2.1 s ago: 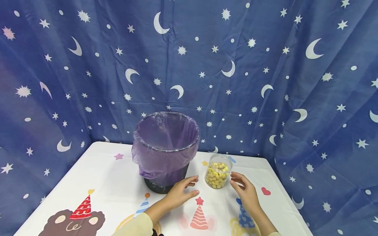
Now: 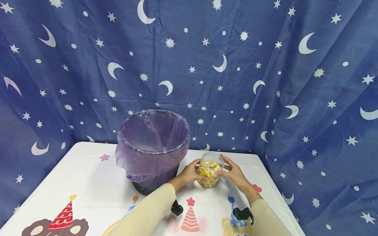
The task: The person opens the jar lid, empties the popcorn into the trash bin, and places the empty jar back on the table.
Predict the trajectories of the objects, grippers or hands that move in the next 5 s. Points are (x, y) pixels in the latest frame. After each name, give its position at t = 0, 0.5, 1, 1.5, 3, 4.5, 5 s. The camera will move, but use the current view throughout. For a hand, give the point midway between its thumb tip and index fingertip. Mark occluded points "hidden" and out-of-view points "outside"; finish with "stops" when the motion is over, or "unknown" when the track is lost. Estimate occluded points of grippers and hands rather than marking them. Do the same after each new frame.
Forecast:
clear plastic popcorn jar: (209, 172) (209, 175) (208, 183) (204, 188) (189, 207) (181, 218) (180, 219)
clear round jar lid: (212, 161) (211, 164) (210, 171) (206, 176) (191, 195) (183, 209) (181, 210)
left hand: (205, 168) (204, 171) (203, 178) (198, 183) (183, 202) (175, 215) (173, 215)
right hand: (218, 163) (217, 165) (216, 172) (212, 176) (198, 195) (191, 206) (189, 208)

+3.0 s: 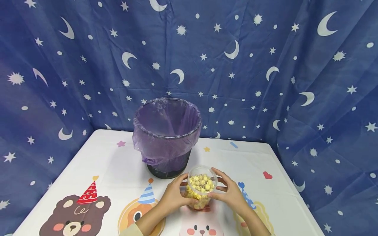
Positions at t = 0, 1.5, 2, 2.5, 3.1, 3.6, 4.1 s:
clear plastic popcorn jar: (200, 190) (193, 199) stops
clear round jar lid: (202, 180) (195, 191) stops
left hand: (195, 186) (187, 197) stops
right hand: (209, 180) (202, 189) (201, 191) (200, 191) (197, 192) (199, 191) (200, 191)

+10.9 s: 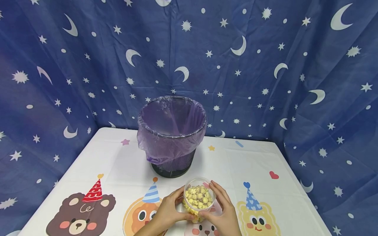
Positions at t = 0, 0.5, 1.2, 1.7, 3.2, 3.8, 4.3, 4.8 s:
clear round jar lid: (199, 194) (199, 194) (199, 194) (199, 193) (205, 192) (212, 187) (218, 183) (227, 178)
right hand: (203, 196) (202, 195) (202, 197) (202, 196) (210, 194) (216, 190) (222, 187) (230, 180)

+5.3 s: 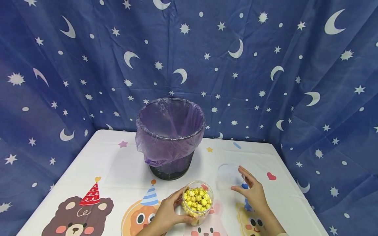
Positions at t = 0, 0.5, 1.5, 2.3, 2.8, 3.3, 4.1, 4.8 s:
clear round jar lid: (231, 176) (234, 175) (238, 173) stops
right hand: (234, 177) (237, 174) (241, 172) (242, 172) (242, 173) stops

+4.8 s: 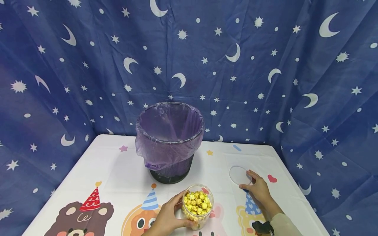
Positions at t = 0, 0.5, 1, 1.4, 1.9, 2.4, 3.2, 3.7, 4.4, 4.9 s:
clear plastic popcorn jar: (197, 206) (197, 206) (197, 206) (197, 206) (197, 206) (197, 206) (197, 206) (196, 206) (180, 190) (153, 152)
left hand: (190, 205) (190, 205) (191, 204) (191, 204) (191, 205) (191, 205) (191, 204) (190, 203) (174, 188) (147, 152)
right hand: (242, 178) (243, 177) (245, 174) (250, 155) (224, 114) (201, 112) (198, 117) stops

